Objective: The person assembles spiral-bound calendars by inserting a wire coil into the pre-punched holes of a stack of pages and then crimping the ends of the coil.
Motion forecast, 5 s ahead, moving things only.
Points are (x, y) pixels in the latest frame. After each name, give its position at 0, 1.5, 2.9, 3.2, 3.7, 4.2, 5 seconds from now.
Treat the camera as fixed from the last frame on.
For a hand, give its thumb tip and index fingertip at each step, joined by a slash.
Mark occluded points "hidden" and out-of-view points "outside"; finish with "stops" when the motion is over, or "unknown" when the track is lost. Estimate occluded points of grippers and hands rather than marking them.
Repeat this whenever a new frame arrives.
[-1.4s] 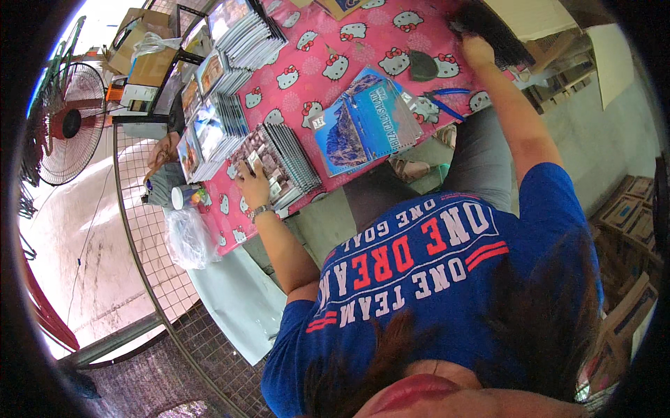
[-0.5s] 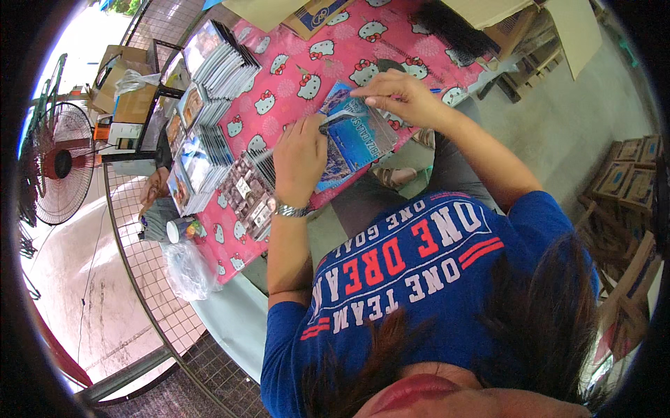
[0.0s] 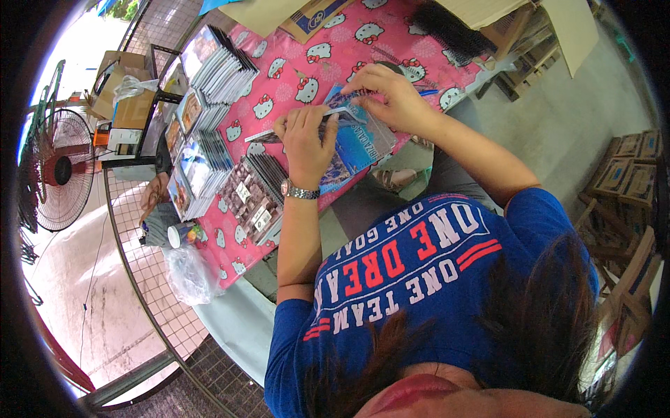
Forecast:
dark green rubber pad: (389, 68) (388, 85) (352, 118) (353, 114) (358, 100) (334, 103) (317, 111)
calendar with picture covers: (306, 125) (313, 126) (318, 132) (318, 128) (321, 127) (329, 132) (336, 132)
black spiral wire coil: (361, 101) (384, 116) (369, 134) (369, 133) (366, 130) (375, 124) (361, 124)
left hand: (335, 118)/(327, 110) (350, 126)/(340, 114) (351, 142)/(332, 128) (354, 142)/(333, 126) (357, 136)/(329, 118) (339, 134)/(313, 122) (336, 132)/(307, 123)
right hand: (359, 104)/(347, 93) (390, 91)/(376, 75) (361, 135)/(344, 122) (366, 128)/(343, 122) (358, 122)/(343, 117) (330, 114)/(322, 110) (323, 120)/(317, 117)

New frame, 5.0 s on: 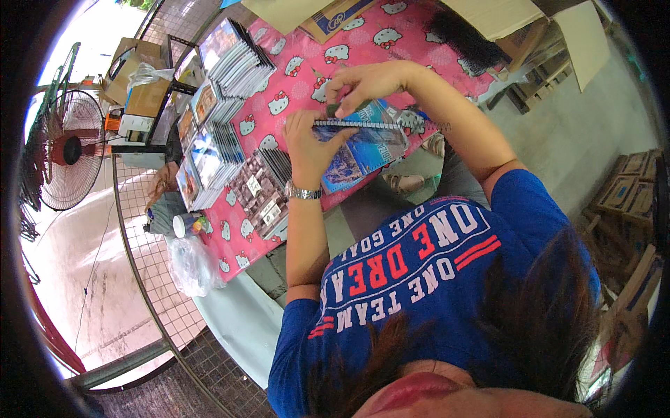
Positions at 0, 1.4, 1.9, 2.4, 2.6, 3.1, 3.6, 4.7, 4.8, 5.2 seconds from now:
dark green rubber pad: (335, 109) (382, 82) stops
blue-handled pliers: (415, 110) (423, 112) (330, 151) (325, 150) (384, 99) (441, 103) stops
calendar with picture covers: (351, 132) (333, 105) (333, 103) (326, 104) (252, 156) (262, 192) stops
calendar with picture covers: hidden (338, 169) (338, 169) (338, 169) (338, 169) (338, 169) (351, 137) (345, 133) (318, 128) (326, 124)
black spiral wire coil: (377, 124) (320, 90) (323, 94) (317, 97) (283, 145) (279, 178) (276, 182) hidden hidden hidden
black spiral wire coil: hidden hidden hidden hidden hidden (410, 62) (399, 55) (384, 104) (377, 101) (377, 104)
left hand: (351, 131)/(324, 120) (296, 131)/(291, 129) (301, 134)/(294, 127) (295, 141)/(291, 134) (235, 199)/(230, 195) (259, 224)/(251, 225) (378, 170)/(377, 155) (335, 134)/(333, 121) (337, 125)/(334, 112) (355, 118)/(348, 113)
right hand: (341, 118)/(334, 114) (428, 121)/(425, 96) (339, 159)/(323, 129) (335, 155)/(326, 138) (390, 107)/(388, 86) (416, 70)/(418, 57) (391, 62)/(386, 52) (383, 113)/(371, 103) stops

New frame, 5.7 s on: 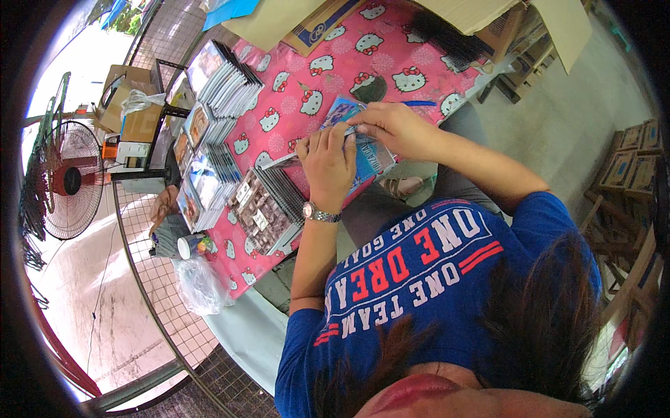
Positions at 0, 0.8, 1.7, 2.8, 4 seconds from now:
dark green rubber pad: (368, 90) (350, 96) (357, 111) (368, 125) (339, 116)
calendar with picture covers: (312, 149) (302, 154) (314, 157) (324, 151) (331, 149)
black spiral wire coil: (358, 129) (382, 117) (378, 142) (382, 144) (376, 130)
left hand: (354, 138)/(345, 126) (345, 135)/(338, 123) (352, 157)/(332, 147) (360, 152)/(337, 138) (347, 144)/(315, 137)
right hand: (366, 136)/(349, 120) (349, 95)/(348, 96) (363, 108)/(341, 116) (359, 125)/(352, 138) (321, 121)/(321, 132)

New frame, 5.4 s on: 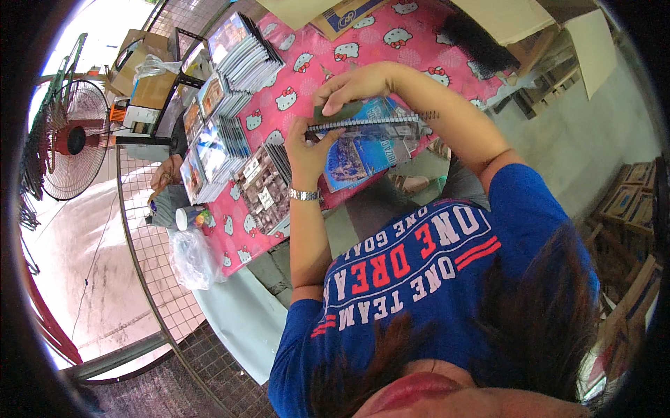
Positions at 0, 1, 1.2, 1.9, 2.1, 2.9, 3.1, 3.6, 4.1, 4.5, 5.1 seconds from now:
dark green rubber pad: (333, 113) (393, 72) stops
blue-handled pliers: hidden (333, 156) (330, 160) (326, 162) (394, 105) (459, 113) stops
calendar with picture covers: (361, 129) (348, 100) (345, 102) (316, 125) (212, 184) (262, 190) stops
calendar with picture covers: (361, 159) (361, 159) (361, 159) (361, 159) (361, 159) (361, 159) (361, 159) (366, 131) (336, 126) (336, 127) (332, 131)
black spiral wire coil: (372, 121) (337, 91) (335, 93) (317, 119) (302, 142) (280, 177) (283, 174) (281, 177) hidden hidden hidden
black spiral wire coil: hidden hidden hidden hidden hidden hidden (455, 38) (421, 83) (387, 102) (395, 114) (386, 111)
left hand: (339, 131)/(319, 126) (313, 134)/(305, 128) (313, 139)/(306, 130) (283, 146)/(276, 135) (225, 142)/(224, 133) (259, 189)/(245, 181) (259, 182)/(243, 177) (365, 159)/(367, 146) (365, 120)/(353, 111) (366, 125)/(355, 117) (377, 123)/(369, 108)
right hand: (331, 116)/(331, 117) (348, 163)/(334, 130) (348, 168)/(336, 138) (356, 162)/(341, 138) (409, 114)/(404, 90) (454, 49)/(458, 40) (449, 37)/(451, 29) (409, 88)/(400, 78) (390, 107)/(377, 100) (384, 108)/(372, 108) (390, 121)/(373, 95)

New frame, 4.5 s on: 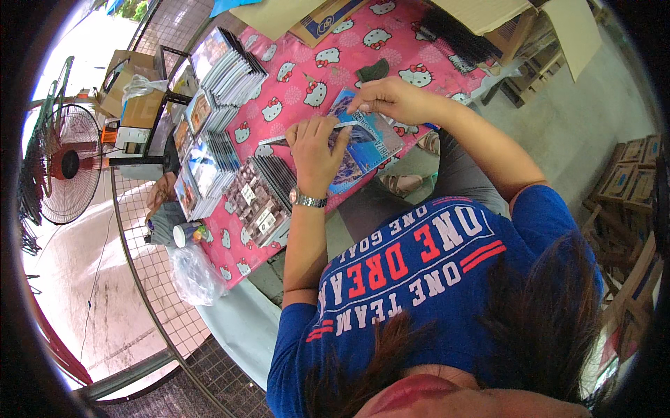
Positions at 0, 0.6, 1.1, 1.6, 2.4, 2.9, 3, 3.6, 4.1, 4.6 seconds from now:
dark green rubber pad: (372, 71) (372, 71) (365, 83) (354, 95) (366, 112) (352, 122) (346, 114) (347, 114) (328, 115) (330, 110)
calendar with picture covers: (317, 135) (314, 139) (314, 145) (327, 152) (329, 149) (329, 148) (326, 145) (340, 140) (340, 144) (352, 128)
black spiral wire coil: (375, 116) (365, 115) (387, 130) (388, 145) (384, 144) (375, 138) (370, 138) (370, 132) (363, 134) (370, 118)
left hand: (348, 131)/(336, 123) (358, 127)/(349, 113) (357, 139)/(350, 127) (360, 150)/(340, 142) (366, 154)/(341, 138) (350, 147)/(322, 136) (347, 148)/(320, 138) (352, 143)/(324, 133) (329, 147)/(301, 139) (328, 134)/(309, 130)
right hand: (364, 111)/(352, 113) (371, 124)/(351, 99) (355, 89)/(356, 77) (360, 100)/(344, 95) (381, 142)/(359, 136) (361, 135)/(340, 130) (352, 134)/(333, 127) (359, 130)/(339, 124) (334, 125)/(320, 124) (334, 120)/(317, 124)

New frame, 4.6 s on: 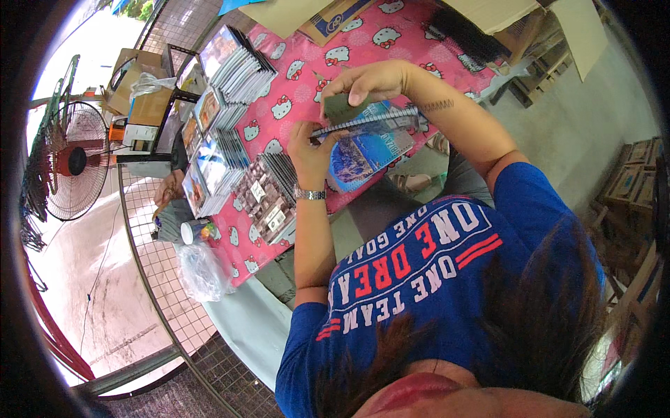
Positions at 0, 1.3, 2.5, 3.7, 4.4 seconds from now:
dark green rubber pad: (343, 107) (392, 66) stops
calendar with picture covers: (364, 125) (340, 108) (264, 199) stops
calendar with picture covers: (368, 154) (368, 154) (368, 154) (366, 132) (368, 135)
black spiral wire coil: (382, 116) (328, 94) (281, 184) stops
left hand: (340, 131)/(321, 127) (302, 137)/(299, 137) (250, 233)/(245, 231) (379, 172)/(378, 154) (378, 172)/(377, 154)
right hand: (347, 117)/(330, 121) (428, 121)/(428, 98) (423, 108)/(420, 90) (410, 82)/(398, 78) (429, 4)/(418, 3)

